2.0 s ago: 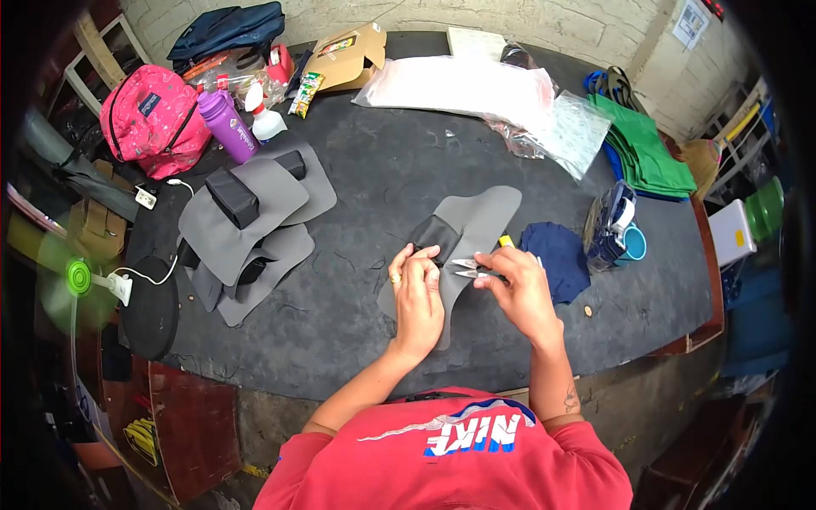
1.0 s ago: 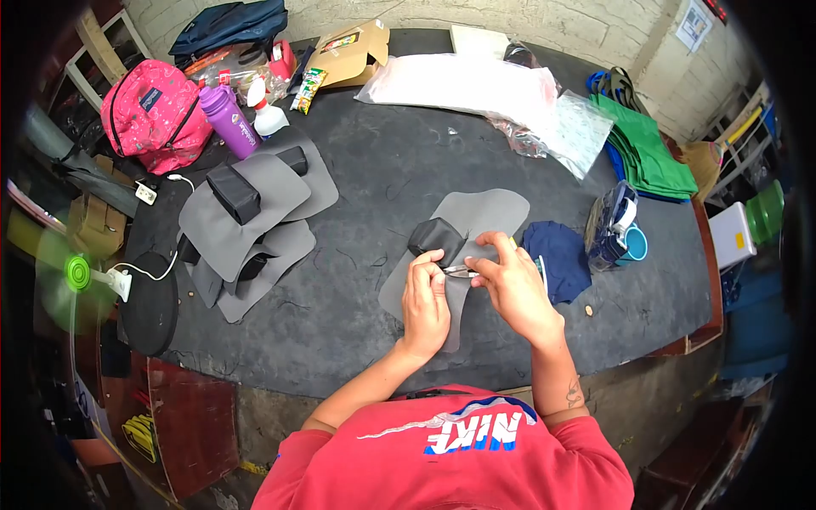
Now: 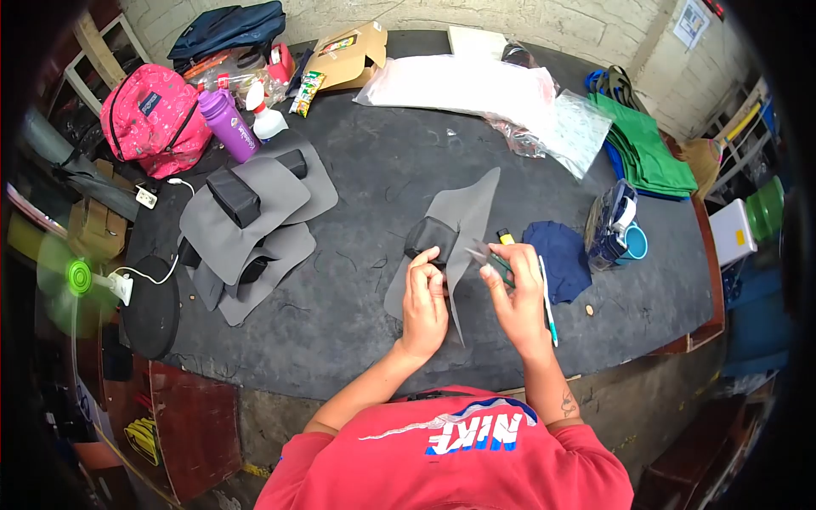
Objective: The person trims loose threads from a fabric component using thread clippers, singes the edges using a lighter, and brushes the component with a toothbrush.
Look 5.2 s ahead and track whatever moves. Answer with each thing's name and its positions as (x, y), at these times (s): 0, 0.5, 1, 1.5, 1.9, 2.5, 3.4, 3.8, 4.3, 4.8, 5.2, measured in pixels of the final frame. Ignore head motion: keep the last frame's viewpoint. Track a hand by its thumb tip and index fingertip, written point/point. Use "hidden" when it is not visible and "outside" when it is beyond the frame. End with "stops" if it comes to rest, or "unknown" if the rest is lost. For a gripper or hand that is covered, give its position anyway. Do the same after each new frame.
gray fabric panel with black pocket: (444, 249) (449, 253) (450, 254) (452, 256) (433, 269) (429, 316) (429, 323) (433, 322) (432, 320) (428, 326) (428, 326)
green thread clippers: (490, 263) (471, 271) (467, 272) (510, 241) (490, 245) (480, 261) (479, 295) (470, 305) (472, 298) (476, 298) (471, 304)
left hand: (436, 274)/(437, 274) (448, 277)/(449, 274) (452, 281)/(453, 280) (477, 311)/(471, 302) (437, 264)/(454, 255) (442, 289)/(458, 283) (440, 297)/(438, 298) (447, 300)/(446, 299) (435, 292)/(436, 290) (454, 302)/(454, 296) (437, 298)/(441, 293)
right hand: (487, 271)/(495, 249) (490, 276)/(488, 268) (483, 276)/(484, 270) (484, 246)/(497, 232) (463, 263)/(473, 251) (457, 280)/(465, 265) (482, 302)/(486, 292) (473, 309)/(480, 300) stops

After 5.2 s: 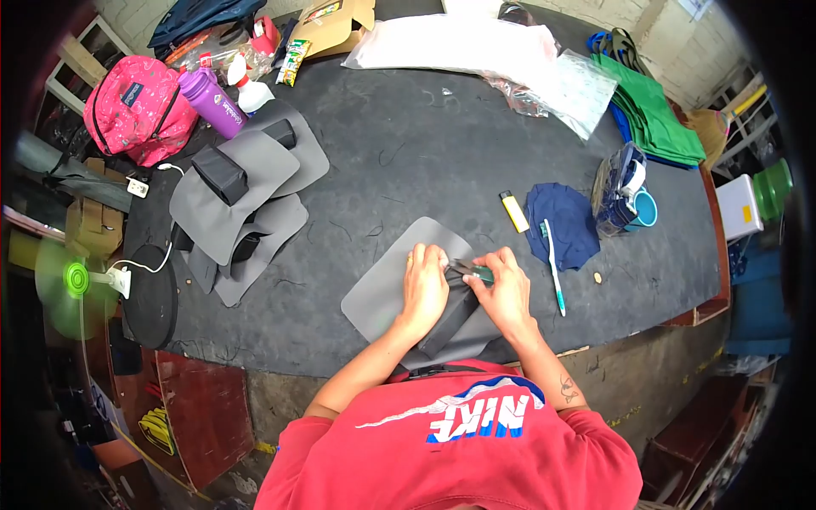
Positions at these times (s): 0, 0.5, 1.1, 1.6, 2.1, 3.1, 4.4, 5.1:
gray fabric panel with black pocket: (428, 296) (426, 294) (425, 289) (422, 234) (417, 225) (337, 175) (366, 176) (362, 178)
green thread clippers: (473, 272) (466, 271) (486, 247) (512, 207) (506, 202) (456, 232) hidden (462, 251)
yellow lighter: (515, 212) (515, 212) (515, 212) (515, 212) (515, 212) (515, 212) (443, 210) (447, 214)
left hand: (436, 266)/(441, 261) (437, 262)/(439, 261) (349, 323)/(351, 324) (416, 295)/(419, 285) (382, 245)/(400, 239) (293, 203)/(315, 190) (303, 192)/(332, 211) (306, 181)/(332, 201)
right hand: (470, 278)/(481, 263) (466, 275)/(475, 267) (475, 253)/(488, 241) (486, 214)/(493, 205) (483, 195)/(500, 180) (453, 242)/(461, 226) (426, 206)/(442, 193) (424, 211)/(431, 191)

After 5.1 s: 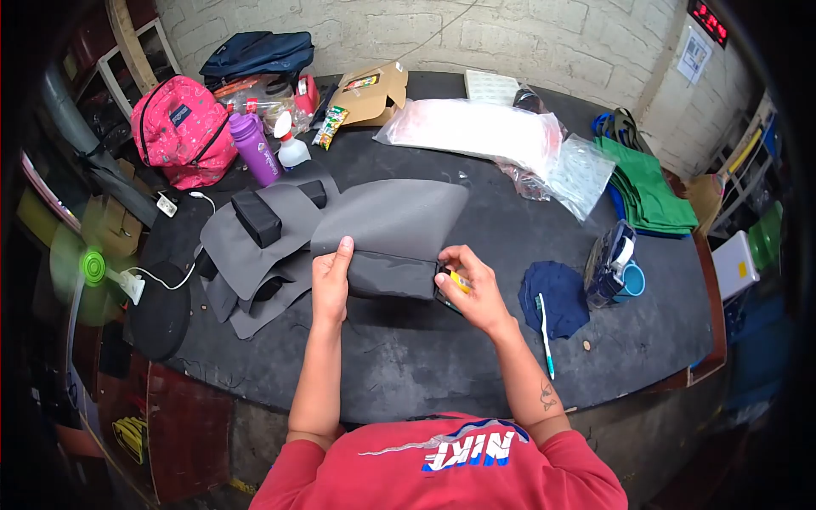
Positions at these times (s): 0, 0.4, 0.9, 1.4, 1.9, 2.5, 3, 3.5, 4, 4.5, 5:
gray fabric panel with black pocket: (389, 245) (398, 249) (414, 266) (428, 285) (416, 278) (428, 281) (438, 282) (452, 281) (457, 280) (462, 278) (420, 296)
green thread clippers: (447, 303) (447, 303) (447, 303) (447, 303) (447, 303) (447, 303) (447, 303) (513, 272) (479, 288) (502, 277) (483, 282)
yellow lighter: (456, 280) (455, 282) (480, 275) (456, 282) (445, 278) (453, 276) (483, 274) (498, 276) stops
left hand: (343, 240)/(361, 260) (350, 238)/(356, 273) (363, 246)/(374, 260) (406, 278)/(412, 270) (407, 278)/(404, 275) (412, 275)/(414, 279) (422, 275)/(421, 272) (440, 283)/(442, 280) (449, 284)/(448, 281) (446, 278)/(446, 270) (405, 274)/(398, 247)
right hand: (437, 277)/(444, 261) (442, 281)/(455, 263) (457, 268)/(461, 249) (433, 267)/(435, 264) (423, 261)/(427, 260) (430, 266)/(436, 261) (468, 284)/(484, 265) (533, 283)/(527, 283) (488, 298)/(492, 286) (484, 290)/(506, 268) (471, 290)/(473, 279)

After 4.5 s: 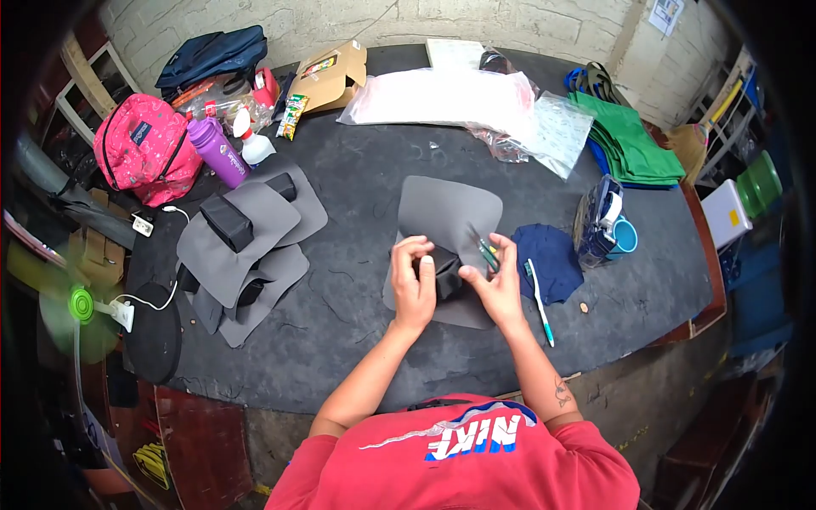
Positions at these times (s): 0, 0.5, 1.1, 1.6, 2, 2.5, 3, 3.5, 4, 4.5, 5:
gray fabric panel with black pocket: (442, 255) (402, 278) (329, 255) (333, 246) (330, 238) (338, 234) (338, 233) (324, 227) (326, 232) (336, 231) (339, 231)
green thread clippers: (485, 250) (466, 255) (438, 287) stops
yellow lighter: (482, 247) (482, 247) (469, 248) (445, 248) (429, 264) (408, 255) (405, 251) (401, 248) (399, 249) (405, 251) (408, 251)
left hand: (426, 257)/(425, 249) (383, 258)/(373, 231) (317, 261)/(315, 243) (301, 259)/(313, 245) (286, 263)/(310, 243) (292, 257)/(314, 240) (294, 261)/(319, 244) (295, 267)/(310, 240) (294, 266)/(310, 243) (297, 264)/(318, 244) (299, 265)/(320, 244)
right hand: (468, 265)/(489, 239) (455, 265)/(456, 253) (467, 253)/(475, 239) (444, 249)/(446, 243) (415, 257)/(425, 252) (392, 253)/(411, 248) (389, 248)/(408, 243) (381, 243)/(402, 239) (381, 244)/(400, 242) (388, 245)/(405, 240) (393, 246)/(408, 241)

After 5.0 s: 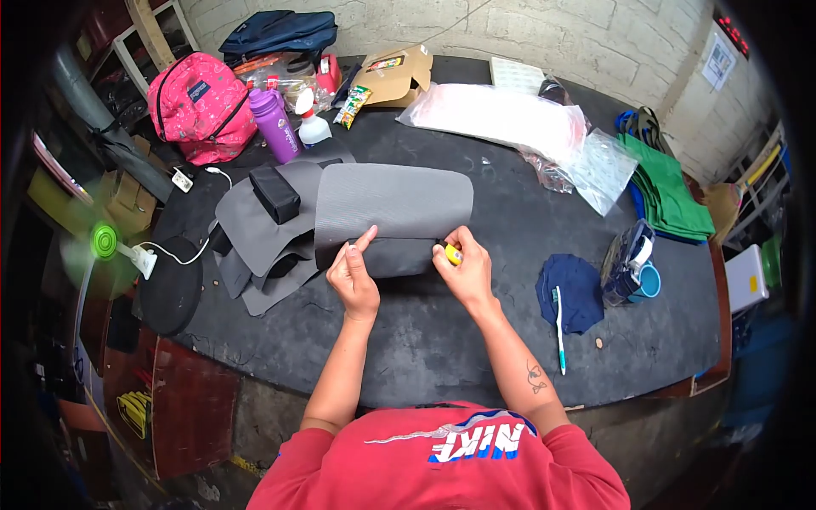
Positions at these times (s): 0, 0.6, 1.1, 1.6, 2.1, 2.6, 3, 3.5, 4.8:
gray fabric panel with black pocket: (393, 222) (398, 229) (411, 241) (417, 244) (427, 251) (425, 250) (425, 249) (436, 290) (439, 243)
yellow lighter: (453, 254) (475, 248) (489, 242) (482, 241) (478, 285) (479, 241) (479, 240) (497, 262) (481, 282)
left hand: (348, 245)/(371, 230) (331, 235)/(359, 223) (334, 241)/(341, 204) (339, 243)/(352, 212) (367, 236)/(358, 203) (370, 237)/(365, 205) (369, 238)/(366, 206) (362, 261)/(385, 255) (424, 249)/(447, 256)
right hand: (438, 247)/(453, 245) (451, 238)/(471, 229) (458, 242)/(480, 252) (452, 237)/(458, 242) (458, 289)/(478, 262) (465, 232)/(483, 234) (468, 234)/(484, 232) (483, 265)/(490, 258) (464, 277)/(476, 272)

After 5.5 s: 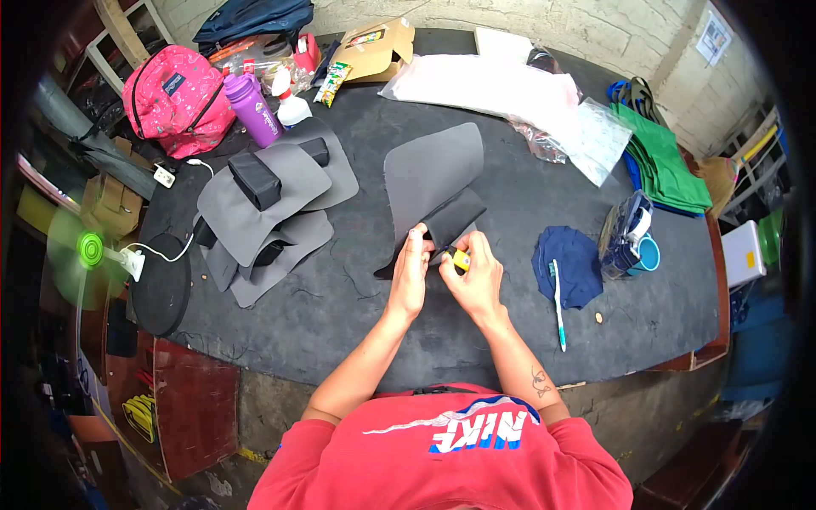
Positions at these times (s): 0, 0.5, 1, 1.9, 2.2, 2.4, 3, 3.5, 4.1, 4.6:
gray fabric panel with black pocket: (433, 198) (455, 197) (402, 165) (403, 159) (396, 153) (406, 154) (451, 184) (444, 168) (447, 159) (447, 157)
yellow lighter: (460, 259) (438, 236) (418, 215) (424, 201) (431, 191) (428, 187) (436, 233) (448, 213) (460, 193) (457, 188)
left hand: (407, 231)/(430, 225) (413, 243)/(435, 223) (355, 205)/(380, 183) (361, 200)/(388, 177) (375, 162)/(381, 167) (373, 157)/(400, 153) (400, 184)/(399, 154) (415, 204)/(409, 183) (436, 207)/(442, 182) (435, 206)/(428, 176)
right hand: (447, 255)/(464, 249) (429, 256)/(438, 229) (401, 211)/(419, 204) (409, 196)/(428, 194) (414, 183)/(431, 183) (411, 180)/(422, 171) (420, 232)/(429, 219) (438, 196)/(447, 190) (448, 185)/(464, 178) (447, 182)/(463, 179)

